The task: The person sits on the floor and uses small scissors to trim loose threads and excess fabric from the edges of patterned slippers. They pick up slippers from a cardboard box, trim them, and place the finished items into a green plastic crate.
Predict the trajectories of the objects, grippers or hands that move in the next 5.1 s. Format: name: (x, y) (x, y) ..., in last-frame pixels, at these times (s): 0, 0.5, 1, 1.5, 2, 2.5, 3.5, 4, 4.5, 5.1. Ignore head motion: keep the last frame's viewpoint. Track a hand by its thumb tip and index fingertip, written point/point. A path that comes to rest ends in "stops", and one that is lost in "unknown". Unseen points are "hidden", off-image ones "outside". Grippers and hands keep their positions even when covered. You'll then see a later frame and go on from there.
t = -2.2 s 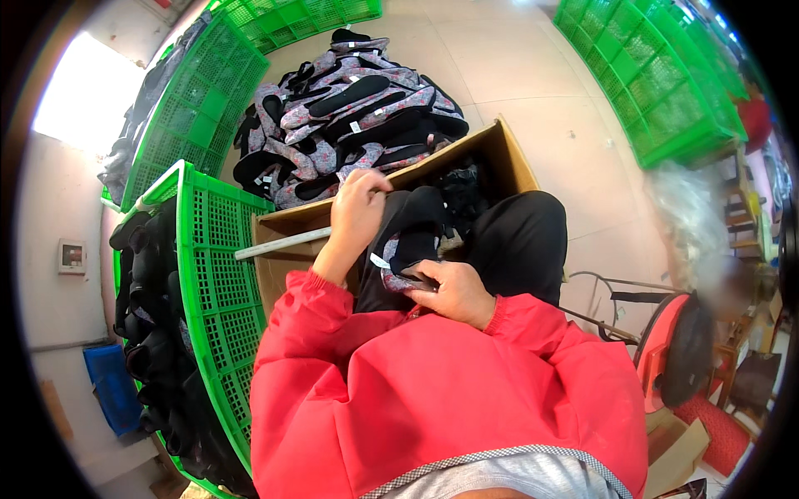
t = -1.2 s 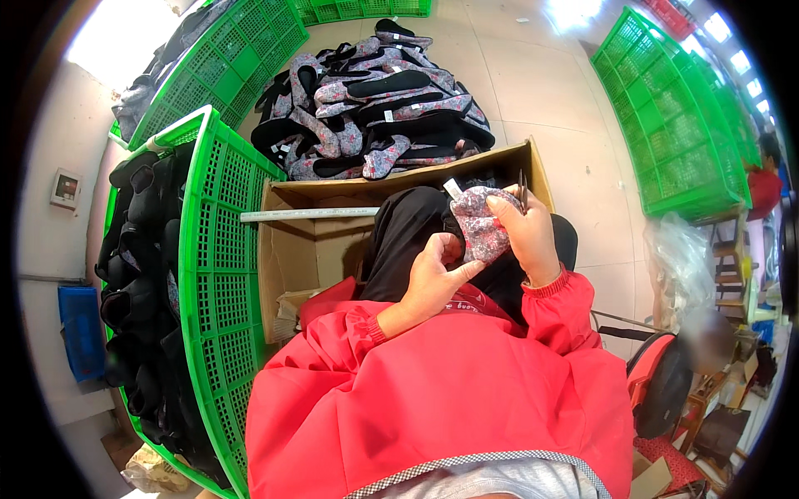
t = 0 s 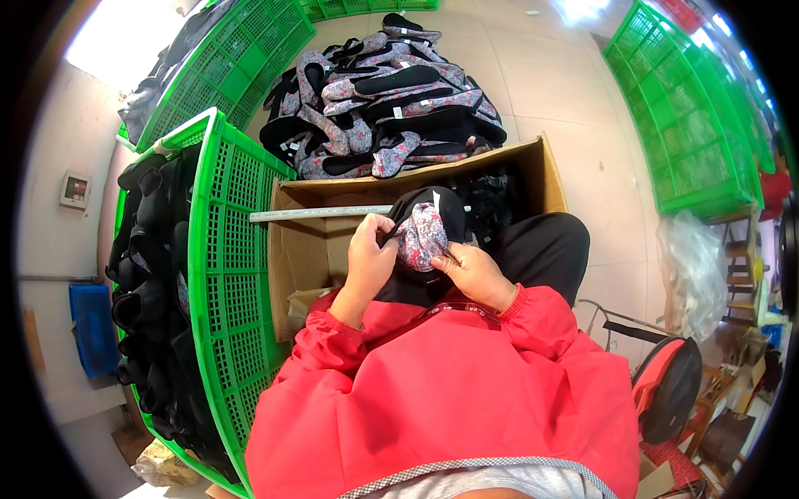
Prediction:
black slipper with floral lining: (423, 238) (425, 241) (434, 247) (439, 239) (442, 227) (435, 218) (425, 228) (421, 250) stops
small thread scissors: (448, 257) (458, 247) (467, 237) (475, 228) hidden hidden (487, 231) (474, 243) (496, 237) (499, 241)
left hand: (394, 241)/(388, 229) (432, 273)/(425, 223) (436, 278)/(437, 246) (443, 266)/(445, 240) (440, 234)/(439, 211) (419, 183)/(420, 181) (367, 186)/(371, 166) (379, 192)/(385, 167) (370, 199)/(375, 199) (373, 199)/(380, 203)
right hand: (432, 259)/(441, 260) (431, 262)/(441, 260) (463, 226)/(470, 210) (468, 236)/(466, 229) (468, 243)/(464, 231) (455, 235)/(452, 227) (472, 249)/(465, 240) (463, 261)/(457, 251) (479, 239)/(467, 228) (480, 231)/(475, 227)

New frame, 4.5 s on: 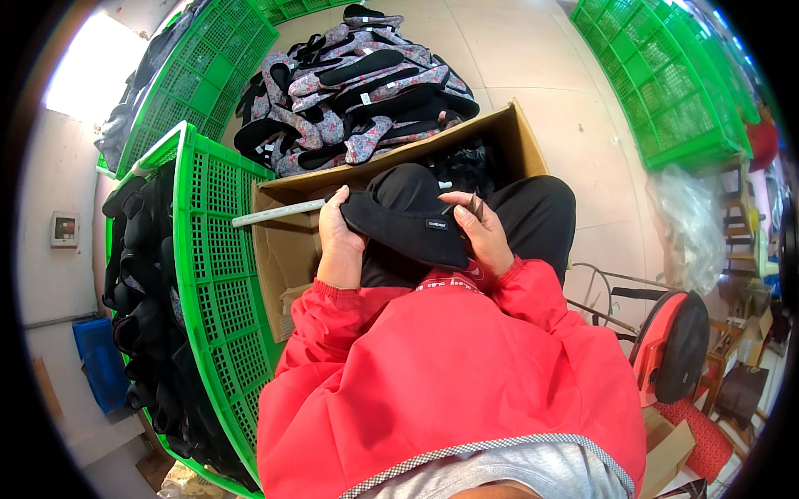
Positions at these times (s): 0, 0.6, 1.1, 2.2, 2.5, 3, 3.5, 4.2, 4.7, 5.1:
black slipper with floral lining: (404, 231) (410, 230) (399, 212) (136, 182) (142, 215) stops
black slipper with floral lining: (367, 140) (367, 140) (367, 140) (367, 140) (367, 140) (367, 140) (366, 140) (338, 135) (396, 269) (407, 265)
small thread scissors: (474, 206) (478, 210) hidden (502, 206) (502, 207) (500, 205) (492, 204) (488, 199) (468, 223) (469, 222)
left hand: (345, 186)/(350, 186) (348, 186)/(355, 189) (321, 195)/(308, 167) (140, 260)/(143, 244) (216, 222)/(222, 209) (317, 210)/(322, 201) (360, 162)/(347, 161) (286, 148)/(290, 137) (403, 201)/(403, 199) (414, 186)/(421, 181)
right hand: (456, 210)/(444, 200) (457, 202)/(452, 199) (464, 205)/(448, 217) (496, 186)/(487, 188) (491, 189)/(484, 190) (488, 193)/(480, 195) (479, 206)/(472, 204) (474, 208)/(467, 205) (443, 232)/(439, 218) (444, 230)/(443, 219)

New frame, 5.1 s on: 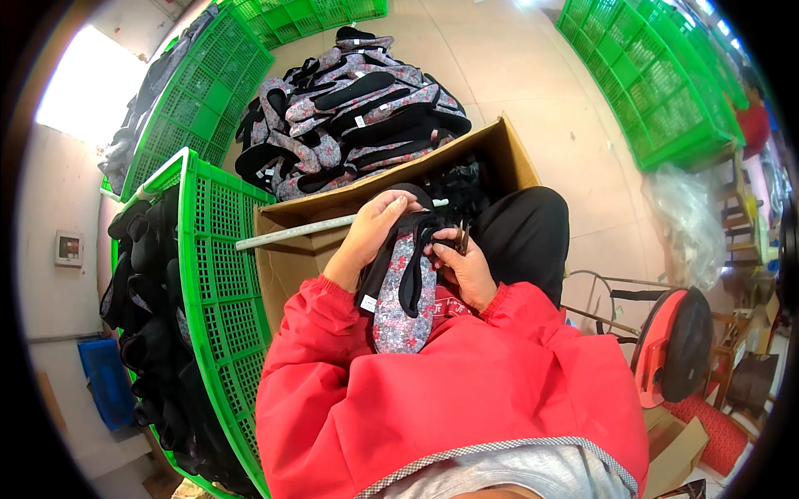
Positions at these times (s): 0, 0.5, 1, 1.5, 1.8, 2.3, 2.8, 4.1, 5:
small thread scissors: (463, 237) (464, 212) (456, 198) (453, 197) (445, 200) (453, 198) (460, 194) (438, 208) (435, 212)
left hand: (407, 205)/(414, 200) (410, 196)/(415, 199) (404, 209)/(402, 203) (408, 197)/(409, 202) (418, 186)/(419, 190) (412, 205)/(414, 205) (422, 209)/(419, 211) (425, 201)/(426, 207) (431, 204)/(430, 211)
right hand: (439, 247)/(438, 236) (439, 216)/(439, 210) (434, 206)/(439, 212) (433, 202)/(434, 207) (422, 206)/(425, 207) (430, 203)/(431, 203) (443, 196)/(437, 199) (438, 213)/(438, 223) (436, 215)/(443, 224)

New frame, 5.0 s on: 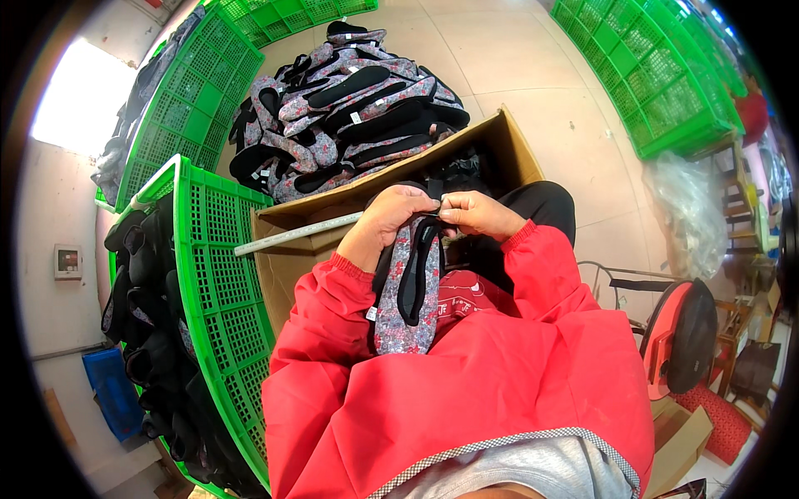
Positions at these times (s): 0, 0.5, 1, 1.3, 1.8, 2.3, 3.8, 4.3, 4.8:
small thread scissors: (439, 211) (444, 210) (454, 225) (447, 221) (441, 227) (433, 227) (436, 226) (429, 227) (427, 226)
left hand: (434, 202)/(434, 210) (434, 197)/(434, 204) (423, 227)/(435, 198) (416, 228)/(427, 215) (410, 221)/(419, 209) stops
right hand: (441, 214)/(447, 223) (451, 209)/(448, 218) (464, 226)/(453, 233) (459, 226)/(445, 230) (441, 233)/(438, 232) (434, 238)/(435, 232) stops

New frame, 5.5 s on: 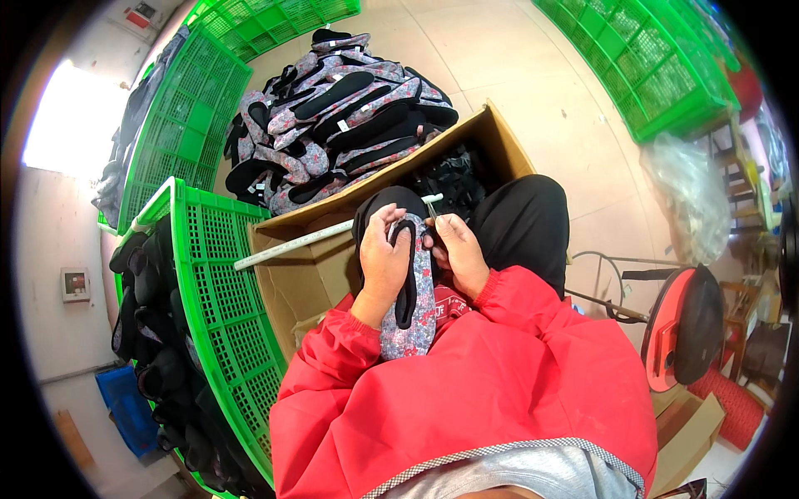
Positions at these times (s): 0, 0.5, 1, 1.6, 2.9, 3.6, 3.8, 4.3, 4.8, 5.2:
black slipper with floral lining: (407, 286) (410, 288) (415, 285) (417, 284) (398, 269) (395, 273) (398, 271) (401, 268) (400, 265) (400, 262)
small thread scissors: (433, 213) (450, 214) (469, 213) (462, 194) (442, 199) (437, 189) (438, 184) (486, 151) (503, 165) (478, 173)
left hand: (404, 229)/(396, 211) (406, 254)/(394, 246) (405, 256)/(405, 255) (402, 256)/(402, 255) (378, 217)/(368, 179) (374, 217)/(381, 192) (376, 217)/(381, 190) (368, 223)/(375, 190) (355, 225)/(355, 183) (358, 218)/(358, 179)
right hand: (439, 220)/(429, 225) (428, 225)/(427, 226) (442, 230)/(438, 206) (435, 205)/(437, 209) (412, 220)/(406, 189) (409, 207)/(407, 194) (411, 203)/(415, 200) (452, 162)/(449, 156) (482, 166)/(484, 168) (463, 187)/(467, 170)

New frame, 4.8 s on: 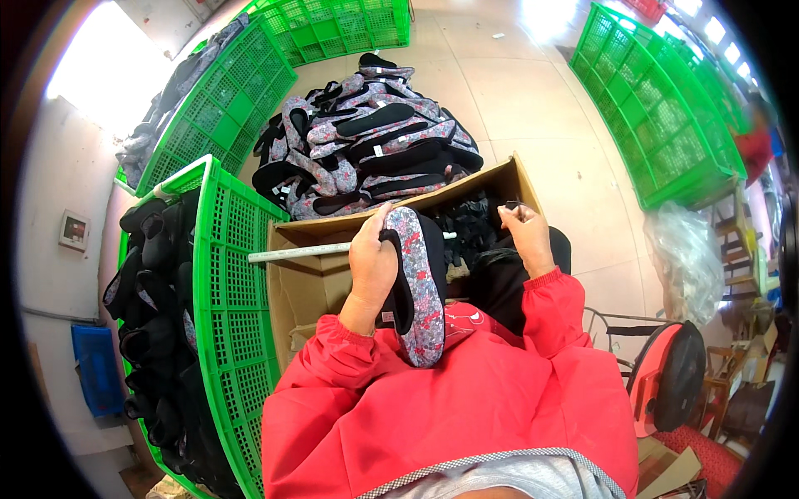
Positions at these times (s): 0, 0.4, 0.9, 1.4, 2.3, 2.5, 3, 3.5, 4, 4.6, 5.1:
black slipper with floral lining: (416, 286) (415, 283) (420, 284) (430, 291) (427, 321) (430, 323) (425, 332) (414, 340) (406, 331) (387, 274) (409, 272)
small thread scissors: (519, 212) (497, 215) (443, 220) (449, 229) (442, 271) (445, 277) (443, 272) (444, 279) (423, 270) (481, 255) (485, 256)
left hand: (381, 242)/(389, 204) (384, 237)/(392, 201) (418, 233)/(412, 197) (420, 244)/(423, 227) (392, 302)/(413, 279) (402, 313)/(416, 296) (406, 312)/(420, 314) (388, 317)/(416, 304) (370, 280)/(414, 283) (326, 268)/(347, 254) (366, 260)/(363, 246)
right hand: (501, 210)/(501, 213) (482, 226)/(487, 212) (427, 249)/(437, 207) (446, 240)/(444, 217) (444, 289)/(426, 275) (448, 299)/(432, 289) (433, 304)/(422, 289) (435, 313)/(414, 298) (412, 290)/(394, 282) (454, 272)/(453, 255) (453, 273)/(460, 259)

